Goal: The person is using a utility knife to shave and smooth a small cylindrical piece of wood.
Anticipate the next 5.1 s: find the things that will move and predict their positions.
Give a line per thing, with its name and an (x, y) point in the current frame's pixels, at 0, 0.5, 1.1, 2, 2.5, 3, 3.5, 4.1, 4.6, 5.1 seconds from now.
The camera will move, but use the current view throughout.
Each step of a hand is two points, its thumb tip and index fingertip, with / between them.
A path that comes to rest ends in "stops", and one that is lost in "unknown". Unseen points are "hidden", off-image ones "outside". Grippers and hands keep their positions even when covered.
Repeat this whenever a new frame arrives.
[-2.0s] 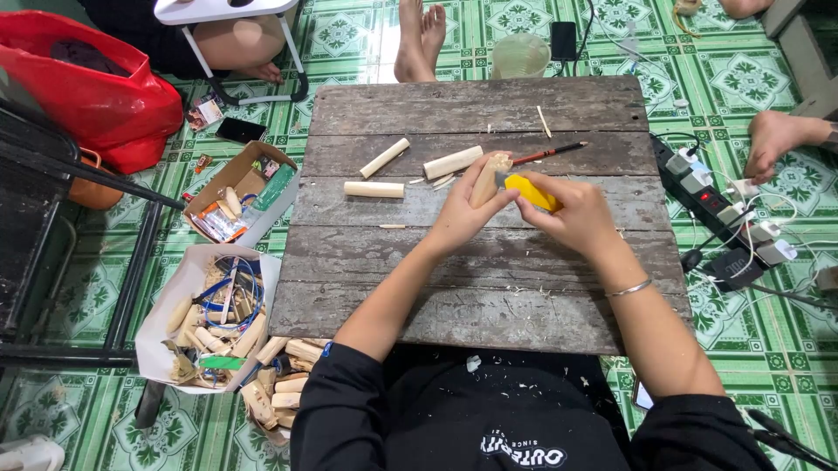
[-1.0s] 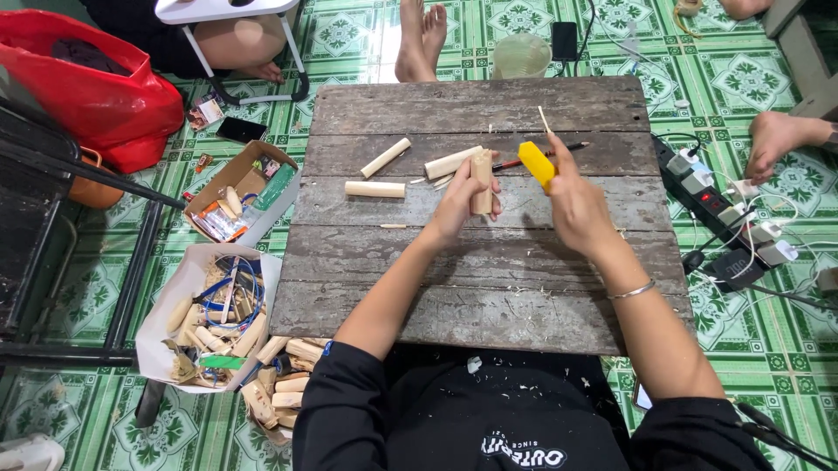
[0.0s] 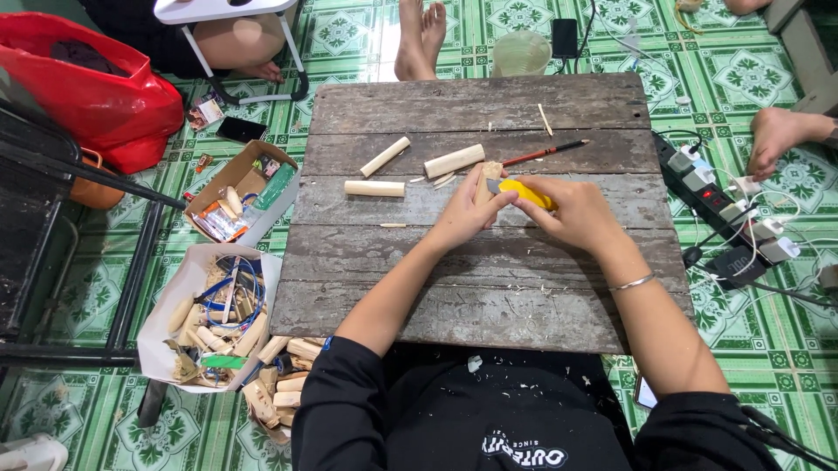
yellow utility knife: (524, 194) (526, 191) (527, 191) (527, 189) (524, 200) (523, 190) (521, 190) (536, 181) (521, 194) (526, 183)
left hand: (513, 194)/(503, 176) (515, 189)/(502, 173) (518, 191)/(501, 168) (518, 190)/(503, 167) (511, 199)/(497, 166) (520, 189)/(502, 167) (522, 202)/(504, 156) (523, 206)/(506, 160) (526, 207)/(510, 165) (527, 196)/(508, 166)
right hand: (524, 204)/(520, 183) (527, 203)/(524, 182) (527, 204)/(524, 181) (529, 202)/(525, 178) (524, 212)/(519, 190) (523, 204)/(522, 181) (531, 183)/(545, 203) (553, 163)/(560, 197) (539, 175)/(547, 205) (550, 167)/(551, 206)

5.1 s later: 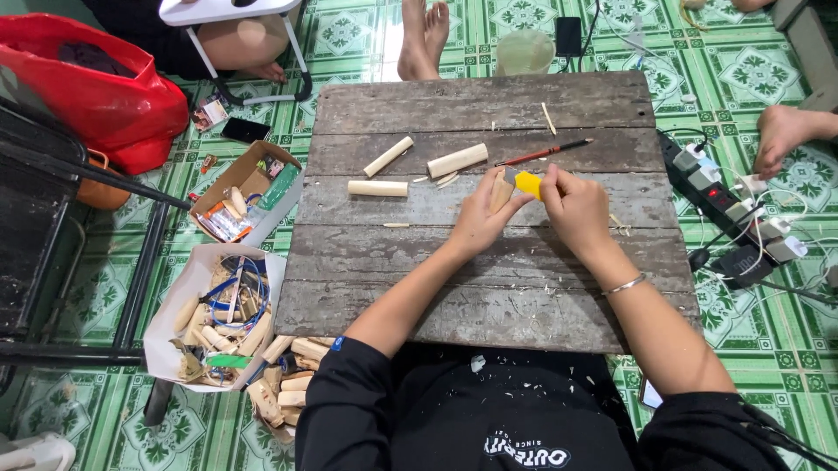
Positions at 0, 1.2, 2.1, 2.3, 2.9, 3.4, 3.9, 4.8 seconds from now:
left hand: (532, 196)/(512, 167) (538, 211)/(512, 166) (531, 207)/(511, 163) (532, 206)/(510, 161) (533, 204)/(514, 168) (536, 210)/(515, 171) (533, 202)/(512, 168) (512, 198)/(504, 153)
right hand: (555, 168)/(556, 207) (562, 164)/(565, 207) (551, 169)/(558, 210) (550, 170)/(557, 209) (553, 171)/(561, 209) (549, 175)/(560, 211) (550, 170)/(556, 207) (531, 202)/(531, 185)

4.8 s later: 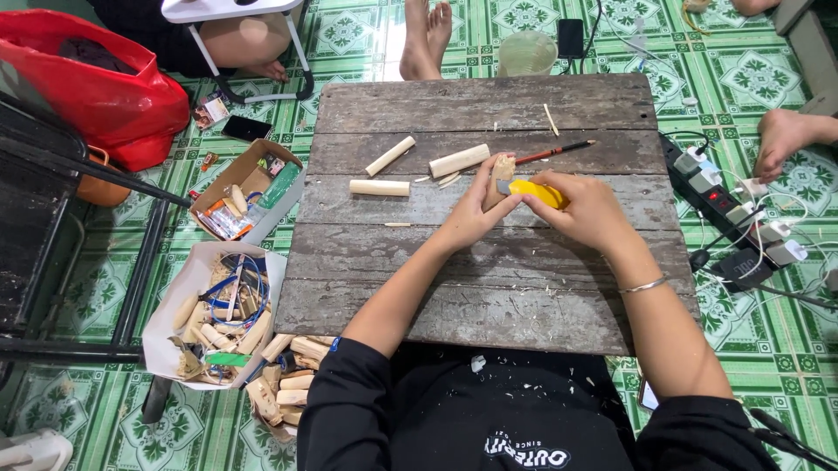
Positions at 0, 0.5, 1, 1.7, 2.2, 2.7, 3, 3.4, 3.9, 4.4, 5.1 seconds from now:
left hand: (513, 196)/(506, 151) (519, 190)/(504, 152) (517, 188)/(497, 153) (518, 185)/(502, 148) (522, 200)/(511, 161) (523, 199)/(507, 165) (526, 193)/(507, 163) (527, 196)/(508, 159) (531, 207)/(515, 161) stops

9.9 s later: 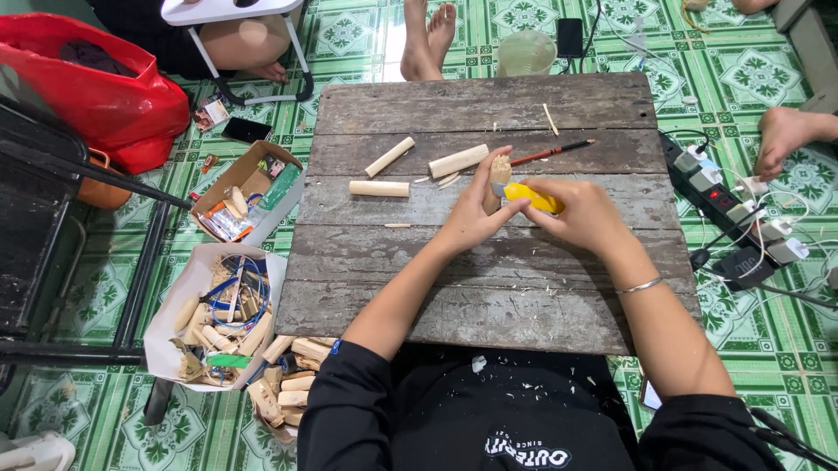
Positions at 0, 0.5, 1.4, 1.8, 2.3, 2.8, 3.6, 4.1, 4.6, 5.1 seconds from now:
left hand: (528, 204)/(508, 148) (529, 199)/(510, 153) (528, 211)/(516, 158) (527, 213)/(516, 161) (528, 215)/(518, 164) (532, 222)/(520, 165) stops

